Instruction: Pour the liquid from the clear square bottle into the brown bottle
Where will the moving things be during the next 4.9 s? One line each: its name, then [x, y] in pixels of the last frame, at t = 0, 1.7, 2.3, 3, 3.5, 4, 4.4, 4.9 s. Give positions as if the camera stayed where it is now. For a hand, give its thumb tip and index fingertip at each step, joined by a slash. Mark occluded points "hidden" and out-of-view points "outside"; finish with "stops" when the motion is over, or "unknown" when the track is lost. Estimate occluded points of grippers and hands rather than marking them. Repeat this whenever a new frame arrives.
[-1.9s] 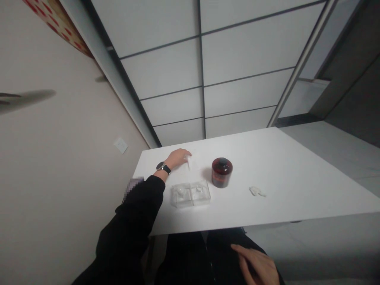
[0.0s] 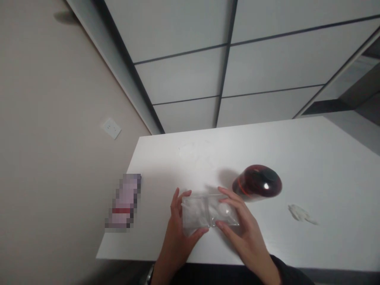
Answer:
clear square bottle: [195, 212] hidden [198, 213] [196, 203] stops

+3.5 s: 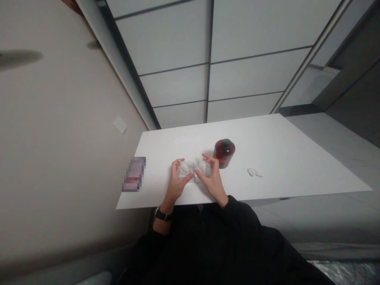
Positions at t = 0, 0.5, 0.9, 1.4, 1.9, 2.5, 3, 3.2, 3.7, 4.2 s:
white pump head: [184, 169] [184, 168] [184, 168] [184, 168] [184, 166] [178, 158] [177, 154] [177, 154] [170, 138] [174, 138]
white pump head: [202, 165] [202, 165] [202, 166] [202, 167] [203, 166] [211, 162] [217, 157] [216, 158] [237, 129] [197, 115]
left hand: [192, 173]/[181, 165] [192, 174]/[182, 163] [192, 173]/[182, 164] [193, 173]/[182, 163] [187, 168]/[187, 162] [182, 161]/[180, 154] [181, 157]/[178, 151] [180, 158]/[178, 150] [170, 136]/[168, 129] [179, 136]/[178, 131]
right hand: [195, 170]/[199, 160] [195, 170]/[201, 161] [194, 171]/[200, 160] [194, 171]/[199, 160] [198, 168]/[198, 158] [206, 164]/[210, 158] [212, 160]/[216, 154] [210, 162]/[215, 155] [229, 133]/[246, 115] [197, 121]/[197, 115]

